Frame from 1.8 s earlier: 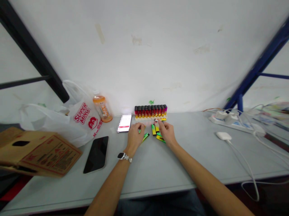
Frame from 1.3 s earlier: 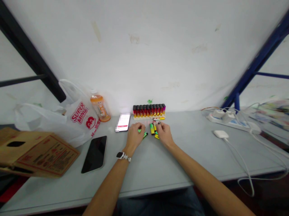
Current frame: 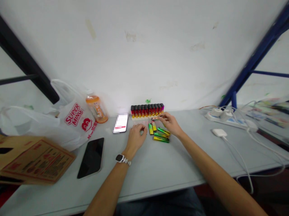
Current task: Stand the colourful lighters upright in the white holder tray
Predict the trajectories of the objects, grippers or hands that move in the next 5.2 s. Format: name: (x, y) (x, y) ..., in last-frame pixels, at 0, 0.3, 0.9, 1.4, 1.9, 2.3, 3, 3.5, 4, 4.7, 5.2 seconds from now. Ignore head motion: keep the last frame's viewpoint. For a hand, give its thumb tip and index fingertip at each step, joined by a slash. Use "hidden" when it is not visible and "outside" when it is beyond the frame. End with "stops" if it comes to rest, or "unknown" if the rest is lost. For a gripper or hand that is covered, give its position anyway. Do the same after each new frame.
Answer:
silver and yellow lighter: (161, 117) (165, 112) (164, 110) stops
silver and yellow lighter: (159, 118) (159, 118) (159, 118) (159, 118) (159, 118) (158, 118) (155, 119) (160, 124) (158, 125) (159, 125) (151, 122)
left hand: (146, 128)/(146, 131) (147, 128)/(147, 132) (147, 128)/(147, 132) (147, 128)/(147, 132) (146, 128)/(147, 132) (146, 128)/(147, 132) (144, 127)/(145, 131) (146, 127)/(146, 131) (147, 128)/(147, 132) (146, 127)/(147, 132) (137, 128)/(140, 129)
right hand: (159, 117)/(159, 117) (165, 112)/(163, 111) (164, 109)/(161, 107) (164, 108)/(163, 107) (164, 112)/(162, 105) (158, 120)/(157, 119) (154, 114)/(155, 116) (155, 120)/(158, 128) (153, 123)/(157, 129) (155, 123)/(157, 129) (147, 122)/(150, 123)

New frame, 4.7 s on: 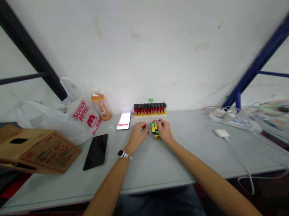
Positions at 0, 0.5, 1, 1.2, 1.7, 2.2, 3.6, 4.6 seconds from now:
silver and yellow lighter: (160, 124) (153, 120) (134, 112) stops
green and yellow lighter: hidden (142, 127) (142, 127) (142, 127) (140, 128) (142, 128) (158, 126) (161, 123)
left hand: (148, 125)/(149, 130) (140, 126)/(142, 127) (137, 126)/(139, 128) (137, 127)/(139, 129) (139, 130)/(138, 128) (142, 130)/(139, 129) (147, 129)/(148, 130) (150, 129)/(150, 131)
right hand: (157, 121)/(159, 127) (150, 120)/(152, 121) (136, 111)/(135, 109) (134, 111)/(133, 111) (134, 110)/(133, 111) (141, 123)/(140, 122) (154, 124)/(156, 130) (155, 121)/(157, 122)

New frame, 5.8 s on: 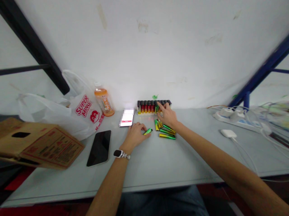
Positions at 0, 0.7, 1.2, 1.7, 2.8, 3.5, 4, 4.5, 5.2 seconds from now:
green and yellow lighter: (148, 132) (161, 119) (162, 124) (163, 125) (164, 126) (150, 111) (146, 109) stops
green and yellow lighter: (157, 125) (157, 125) (157, 125) (157, 125) (157, 125) (157, 125) (157, 125) (157, 127) (158, 115)
left hand: (150, 133)/(146, 131) (151, 122)/(152, 120) (152, 125)/(152, 125) (154, 128)/(155, 128) (153, 127)/(154, 129) (153, 128)/(154, 131) (153, 129)/(154, 132) (153, 128)/(155, 131) (152, 126)/(154, 130)
right hand: (158, 113)/(158, 103) (157, 116)/(153, 118) (164, 116)/(161, 129) unknown

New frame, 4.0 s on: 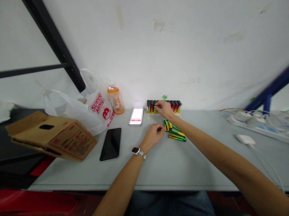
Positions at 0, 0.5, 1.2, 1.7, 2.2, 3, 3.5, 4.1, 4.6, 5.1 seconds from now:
green and yellow lighter: (166, 125) (167, 127) (169, 115) (181, 121) (180, 122) (179, 122) (180, 121) (177, 110) (171, 107) (171, 107)
right hand: (155, 107)/(155, 106) (161, 115)/(162, 110) (167, 117)/(169, 117) (182, 113)/(177, 123) (181, 115)/(178, 126) (180, 117)/(177, 127) (183, 112)/(175, 122) (176, 111)/(176, 108) (172, 108)/(172, 105) (171, 106)/(170, 105)

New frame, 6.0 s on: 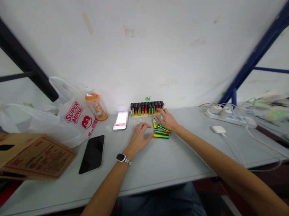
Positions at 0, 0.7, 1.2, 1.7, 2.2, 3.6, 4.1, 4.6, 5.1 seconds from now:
green and yellow lighter: (164, 128) (154, 125) (154, 117) (158, 123) (157, 123) (158, 119) (161, 108) (159, 108) (159, 108)
green and yellow lighter: (162, 133) (151, 130) stops
green and yellow lighter: (161, 137) (151, 133) (149, 133) (152, 134) stops
silver and yellow lighter: (155, 124) (145, 122) (144, 122) stops
left hand: (154, 134)/(152, 128) (155, 136)/(151, 123) (150, 131)/(148, 121) (152, 129)/(151, 125) (152, 129)/(151, 126) (151, 129)/(152, 128) (152, 131)/(152, 129) (151, 131)/(152, 129) (148, 129)/(149, 127)
right hand: (157, 116)/(157, 110) (150, 127)/(155, 127) (151, 117)/(152, 115) (158, 114)/(156, 125) (158, 117)/(156, 126) (157, 114)/(154, 118) (162, 108)/(160, 104) (161, 108)/(159, 106) (157, 117)/(156, 110)

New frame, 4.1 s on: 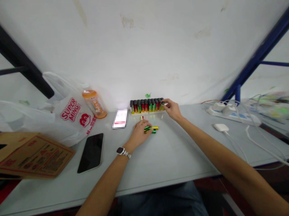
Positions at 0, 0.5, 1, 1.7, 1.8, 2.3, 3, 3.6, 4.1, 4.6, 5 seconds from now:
green and yellow lighter: (152, 128) (152, 128) (152, 128) (152, 116) (154, 119) (156, 121) (157, 121) (156, 121) (153, 120) (146, 108) (145, 108)
left hand: (152, 129)/(152, 127) (152, 130)/(152, 128) (148, 128)/(149, 125) (141, 125)/(144, 119) (142, 125)/(145, 120) (144, 127)/(147, 124) (145, 127)/(148, 124) (146, 127)/(148, 125) (147, 127)/(148, 125) (147, 129)/(148, 127) (149, 131)/(148, 129)
right hand: (162, 106)/(161, 102) (161, 105)/(159, 104) (157, 115)/(156, 108) (149, 116)/(151, 116) (150, 114)/(151, 114) (156, 114)/(156, 124) (159, 111)/(156, 124) (156, 115)/(156, 125) (148, 115)/(149, 117) (145, 107)/(145, 105) (145, 107)/(144, 107)

